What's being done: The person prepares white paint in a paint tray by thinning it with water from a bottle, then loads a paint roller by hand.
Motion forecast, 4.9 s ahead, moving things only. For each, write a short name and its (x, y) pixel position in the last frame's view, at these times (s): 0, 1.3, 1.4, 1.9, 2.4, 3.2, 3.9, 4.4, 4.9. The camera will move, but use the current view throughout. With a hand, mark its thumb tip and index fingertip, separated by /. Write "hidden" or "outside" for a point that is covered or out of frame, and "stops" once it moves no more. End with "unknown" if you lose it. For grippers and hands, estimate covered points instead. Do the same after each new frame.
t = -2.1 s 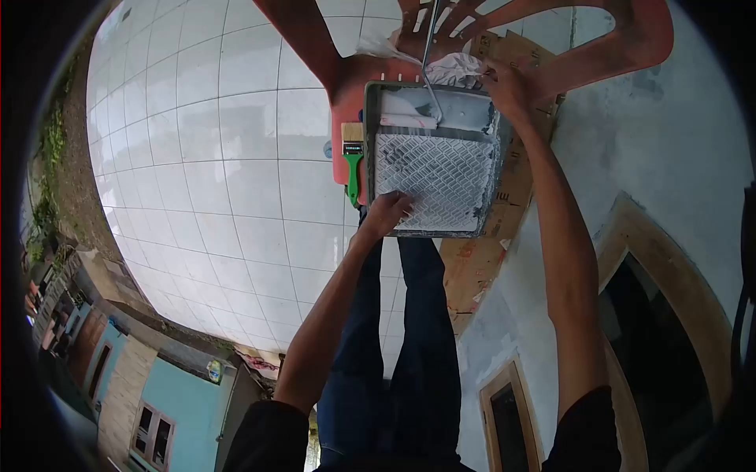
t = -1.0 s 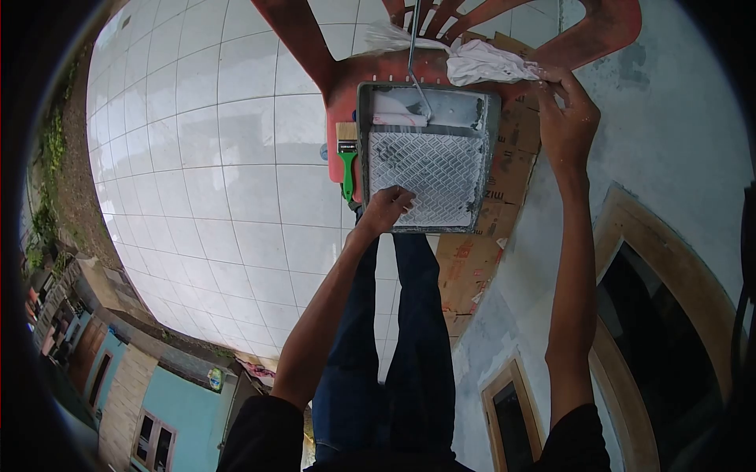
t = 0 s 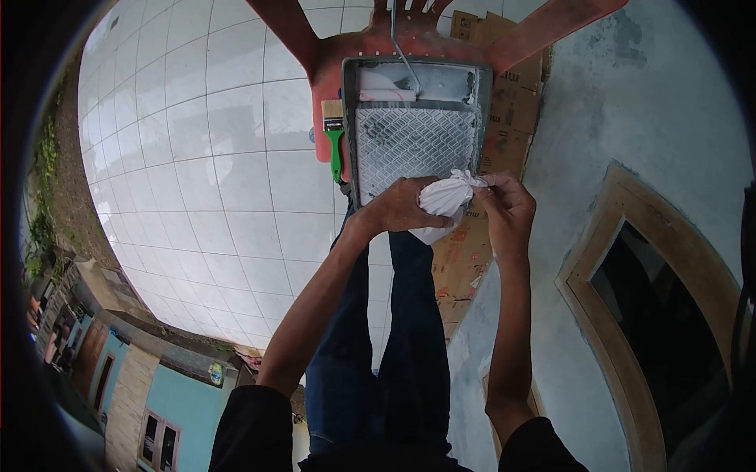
plastic bag of white paint: (446, 196) (436, 208) (433, 209) (419, 208) (419, 208) (434, 185) (449, 184) (457, 168) (457, 156)
left hand: (447, 227)/(443, 191) (442, 227)/(407, 177) (439, 227)/(402, 178) (438, 224)/(401, 173) (440, 224)/(401, 170) (445, 209)/(420, 175) (459, 204)/(441, 186) (465, 191)/(443, 176) (465, 175)/(447, 164)
right hand: (477, 186)/(480, 183) (473, 179)/(460, 169) (466, 179)/(454, 171) (438, 185)/(428, 177) (435, 187)/(417, 191) (450, 176)/(444, 166) (458, 177)/(454, 159) (462, 159)/(460, 140) (464, 142)/(461, 128)

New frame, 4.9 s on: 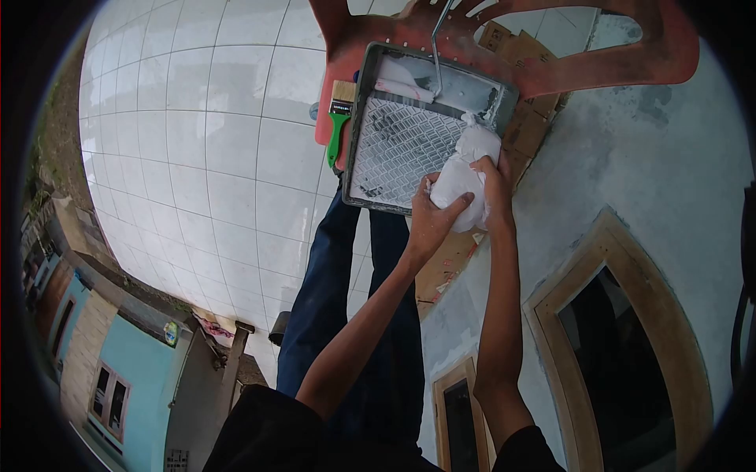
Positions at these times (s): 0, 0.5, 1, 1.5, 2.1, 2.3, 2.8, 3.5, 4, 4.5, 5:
plastic bag of white paint: (465, 173) (467, 166) (470, 165) (472, 164) (473, 163) (473, 162) (469, 163) (465, 167) (468, 162) (463, 162) (472, 156)
left hand: (470, 196)/(453, 179) (471, 187)/(453, 171) (474, 182)/(455, 167) (475, 183)/(457, 168) (475, 181)/(458, 165) (476, 179)/(459, 165) (472, 179)/(457, 165) (467, 183)/(453, 171) (468, 178)/(454, 164) (461, 182)/(450, 168) (471, 184)/(462, 166)
right hand: (476, 162)/(475, 146) (480, 153)/(476, 140) (483, 149)/(478, 137) (484, 151)/(480, 135) (486, 151)/(483, 134) (486, 149)/(483, 133) (483, 148)/(481, 133) (479, 153)/(484, 139) (482, 152)/(487, 131) (479, 152)/(483, 132) (488, 140)/(476, 136)

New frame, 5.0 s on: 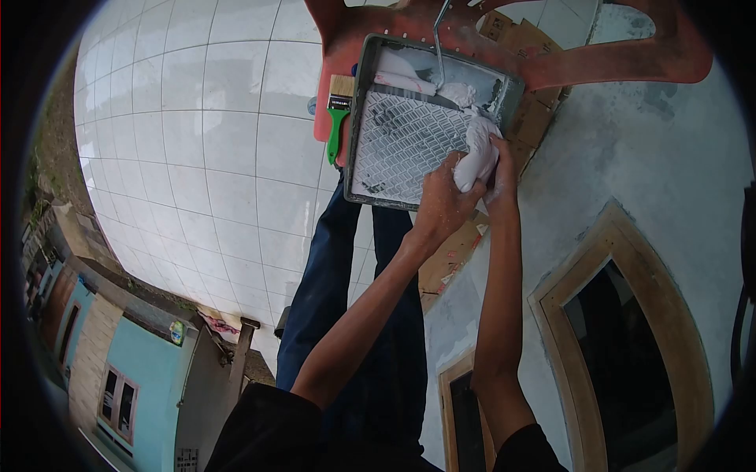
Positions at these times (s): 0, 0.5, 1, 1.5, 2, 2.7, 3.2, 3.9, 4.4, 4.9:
left hand: (477, 182)/(467, 162) (488, 176)/(480, 148) (487, 179)/(483, 149) (483, 176)/(478, 148) (485, 173)/(480, 148) (478, 174)/(473, 152) (474, 174)/(471, 154) (470, 176)/(463, 156) stops
right hand: (494, 135)/(481, 130) (501, 125)/(475, 124) (499, 125)/(476, 119) (500, 127)/(480, 121) (504, 127)/(488, 120) (498, 127)/(485, 120) (505, 116)/(486, 113) (493, 116)/(480, 113) stops

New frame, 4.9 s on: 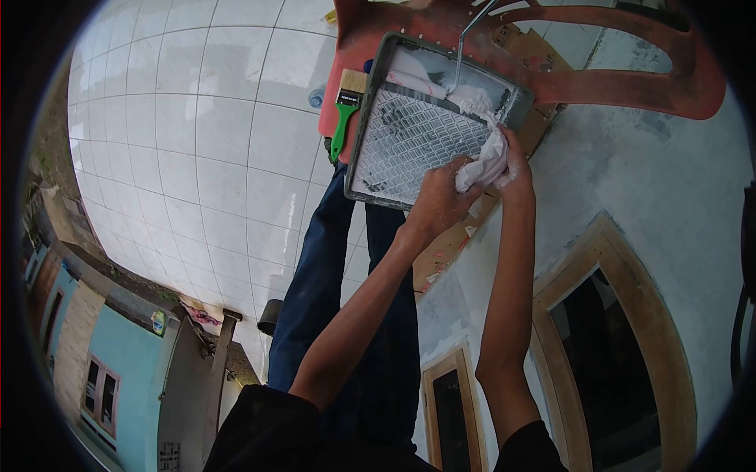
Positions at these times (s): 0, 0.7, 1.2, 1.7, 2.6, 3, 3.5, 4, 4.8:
plastic bag of white paint: (487, 159) (480, 162) (474, 158) (471, 159) (464, 162) (468, 171) (465, 173) (464, 173) (448, 177)
left hand: (478, 188)/(474, 166) (473, 186)/(467, 171) (467, 185)/(460, 170) (465, 185)/(460, 170) (453, 186)/(435, 162) (452, 184)/(434, 156) (450, 185)/(430, 161) (450, 184)/(429, 161) (433, 189)/(411, 176)
right hand: (501, 123)/(486, 122) (494, 123)/(484, 122) (492, 123)/(483, 120) (489, 123)/(483, 120) (497, 140)/(493, 135) (501, 167)/(503, 159) (503, 164)/(506, 157) (505, 163)/(505, 155) (472, 144)/(468, 142)

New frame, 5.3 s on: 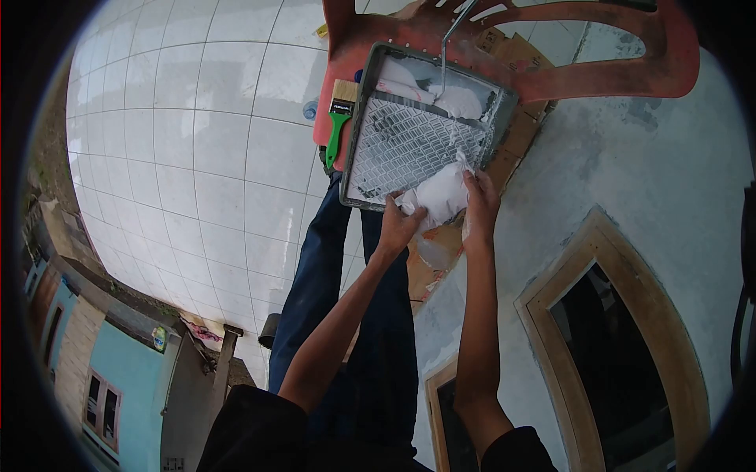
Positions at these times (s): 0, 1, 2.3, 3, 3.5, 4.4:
plastic bag of white paint: (438, 195) (509, 90) (456, 45) stops
left hand: (424, 209)/(401, 194) (408, 170)/(398, 140) (413, 185)/(404, 158) (415, 189)/(405, 162) (416, 187)/(406, 160) (410, 153)/(414, 131)
right hand: (468, 172)/(467, 170) (550, 101)/(558, 92) (482, 55)/(481, 46) (481, 65)/(483, 58) (476, 52)/(476, 47) (517, 128)/(489, 108)

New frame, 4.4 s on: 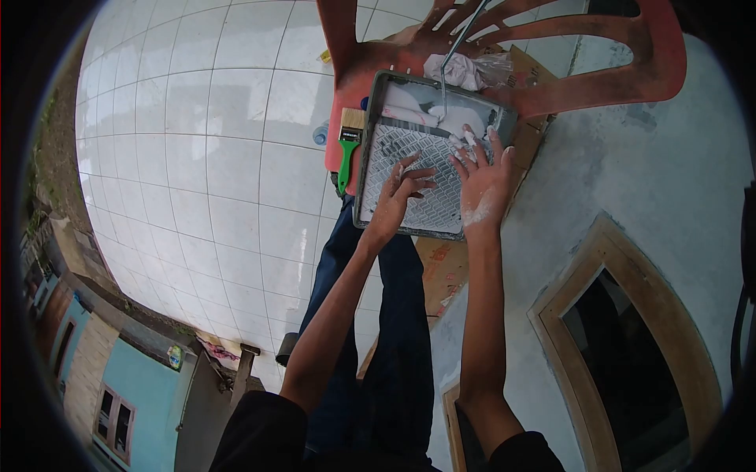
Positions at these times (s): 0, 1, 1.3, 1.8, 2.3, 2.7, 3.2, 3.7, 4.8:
clear plastic water bottle: (321, 133) (321, 133) (321, 133) (321, 133) (321, 133) (321, 133) (318, 131) (321, 130) (291, 209)
left hand: (417, 178)/(419, 156) (450, 223)/(444, 201) (443, 229)/(436, 203) (438, 192)/(440, 209) (367, 167)/(371, 174) (309, 143)/(295, 145) (326, 142)/(308, 130) (327, 140)/(310, 128) (281, 242)/(247, 201)
right hand: (515, 148)/(489, 129) (512, 214)/(470, 189) (500, 214)/(471, 185) (455, 225)/(471, 189) (457, 201)/(455, 186) (439, 190)/(432, 182) (433, 174)/(424, 172) (439, 173)/(429, 173) (368, 216)/(387, 171)

